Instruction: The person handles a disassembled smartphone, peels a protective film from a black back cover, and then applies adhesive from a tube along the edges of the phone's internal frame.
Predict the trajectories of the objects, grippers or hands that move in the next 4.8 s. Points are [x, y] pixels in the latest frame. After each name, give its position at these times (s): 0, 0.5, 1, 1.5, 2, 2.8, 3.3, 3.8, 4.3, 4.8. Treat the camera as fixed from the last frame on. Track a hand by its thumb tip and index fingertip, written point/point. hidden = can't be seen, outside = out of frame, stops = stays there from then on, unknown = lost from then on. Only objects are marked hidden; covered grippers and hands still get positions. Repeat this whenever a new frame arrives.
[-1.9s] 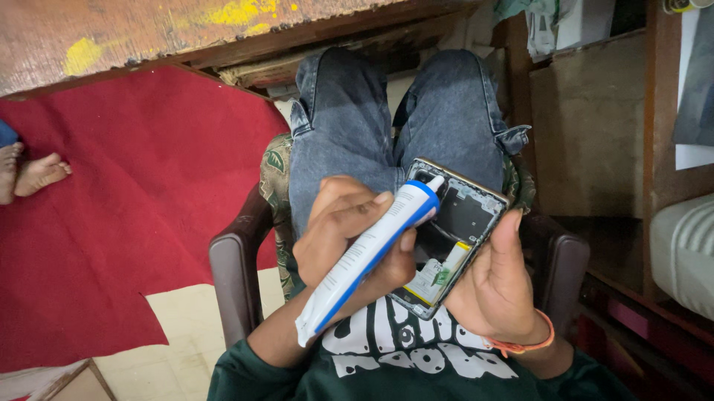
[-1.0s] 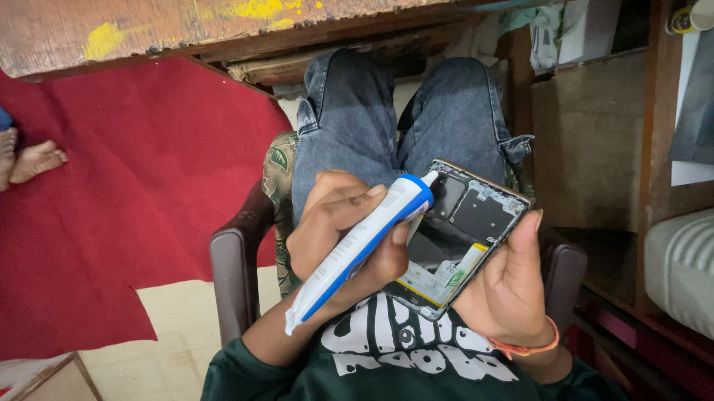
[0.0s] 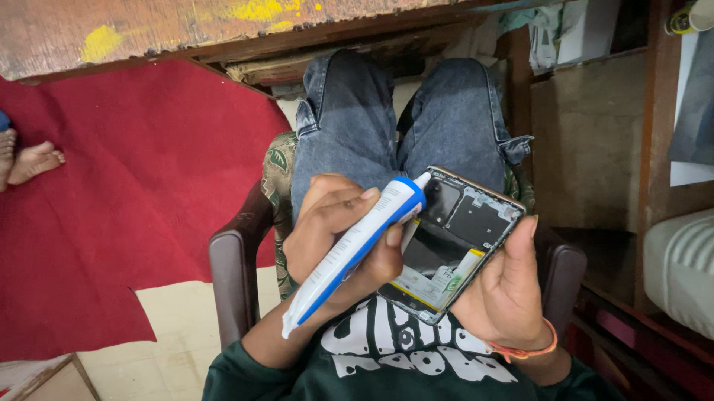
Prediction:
white and blue adhesive tube: [354, 250] [357, 250] [353, 250] [351, 256] [356, 262] [354, 261] [354, 260] [354, 265] [350, 269] [347, 274]
smartphone with exposed internals: [448, 244] [453, 245] [460, 243] [464, 245] [466, 244] [472, 244] [469, 245] [471, 245] [473, 244] [478, 239]
left hand: [397, 212]/[372, 199] [395, 210]/[373, 197] [393, 216]/[372, 198] [395, 221]/[372, 203] [399, 224]/[374, 212] [404, 224]/[379, 204] [403, 225]/[377, 205] [404, 228]/[379, 209] [406, 224]/[380, 211] [403, 224]/[379, 218]
right hand: [531, 217]/[444, 194] [535, 216]/[447, 195] [545, 212]/[456, 191] [551, 205]/[462, 186] [556, 203]/[470, 184] [561, 202]/[474, 187] [559, 201]/[470, 182] [561, 200]/[471, 181] [560, 202]/[474, 180] [566, 198]/[478, 177]

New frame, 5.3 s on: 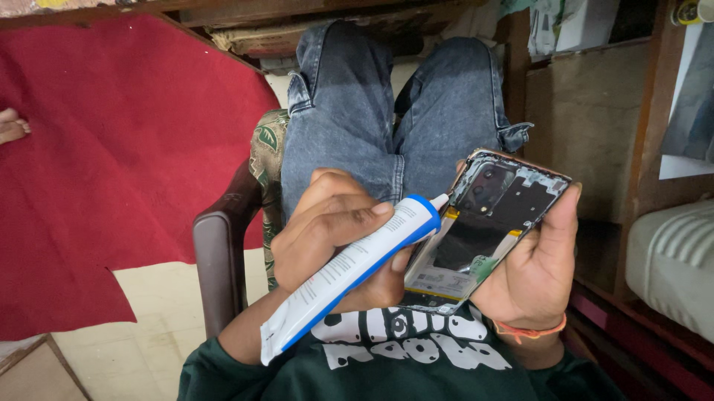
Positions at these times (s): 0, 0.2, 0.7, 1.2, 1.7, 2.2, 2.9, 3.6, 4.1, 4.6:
white and blue adhesive tube: [348, 272] [347, 276] [348, 277] [346, 281] [344, 284] [343, 289] [345, 289] [348, 284] [347, 285] [343, 290]
smartphone with exposed internals: [481, 231] [481, 231] [486, 231] [490, 224] [497, 218] [500, 216] [501, 212] [498, 213] [500, 209] [506, 206]
left hand: [404, 223]/[384, 214] [400, 231]/[381, 219] [403, 237]/[383, 220] [399, 245]/[378, 225] [398, 246]/[378, 227] [402, 245]/[378, 233] [400, 243]/[380, 228] [401, 238]/[381, 220] [398, 240]/[381, 225] [397, 243]/[379, 230]
right hand: [574, 190]/[488, 170] [575, 190]/[492, 169] [575, 188]/[479, 167] [582, 181]/[483, 163] [596, 181]/[502, 155] [600, 179]/[505, 150] [607, 180]/[516, 150] [602, 178]/[506, 155] [603, 176]/[513, 148] [611, 173]/[508, 136]

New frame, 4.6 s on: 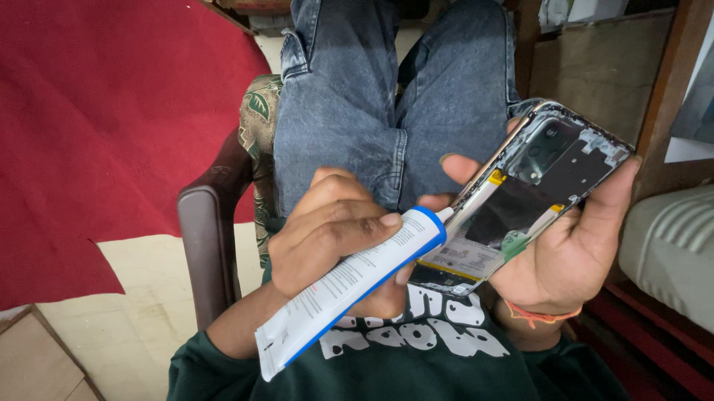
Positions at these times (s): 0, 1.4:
smartphone with exposed internals: [520, 197] [541, 180]
right hand: [634, 166]/[530, 122] [658, 152]/[548, 112]

